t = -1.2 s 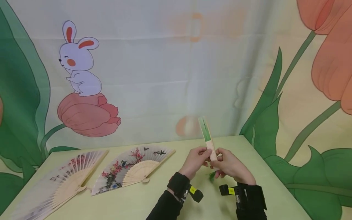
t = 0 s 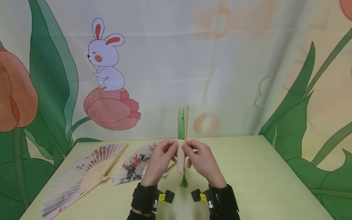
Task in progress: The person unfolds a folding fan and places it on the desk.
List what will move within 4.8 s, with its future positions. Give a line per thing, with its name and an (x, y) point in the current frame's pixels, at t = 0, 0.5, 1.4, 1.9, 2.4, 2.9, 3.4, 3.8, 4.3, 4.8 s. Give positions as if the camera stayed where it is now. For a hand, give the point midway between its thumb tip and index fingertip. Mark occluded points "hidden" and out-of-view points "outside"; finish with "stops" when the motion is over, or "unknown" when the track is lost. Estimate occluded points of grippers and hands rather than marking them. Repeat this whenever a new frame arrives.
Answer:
green folding fan with tassel: (181, 137) (179, 138) (180, 137) (180, 135) (181, 132) (184, 128) (183, 125) (184, 122) (185, 118) (188, 114)
left hand: (179, 143) (177, 143) (176, 146) (175, 144) (173, 145) (172, 142) (171, 138) (169, 136) stops
right hand: (180, 145) (179, 147) (183, 146) (185, 144) (191, 141) (198, 138) (201, 137) (205, 135) (208, 135) (212, 134)

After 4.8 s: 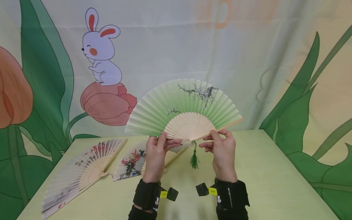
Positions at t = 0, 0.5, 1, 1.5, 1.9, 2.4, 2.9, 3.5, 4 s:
green folding fan with tassel: (187, 110) (188, 107) (191, 107) (204, 114) (224, 123) (229, 140) (230, 144) (227, 149) hidden
left hand: (168, 130) (168, 130) (172, 131) (169, 131) (175, 139) (187, 153) (188, 156) (186, 161) unknown
right hand: (212, 129) (214, 129) (217, 129) (231, 130) (248, 134) (254, 145) (251, 149) (248, 152) unknown

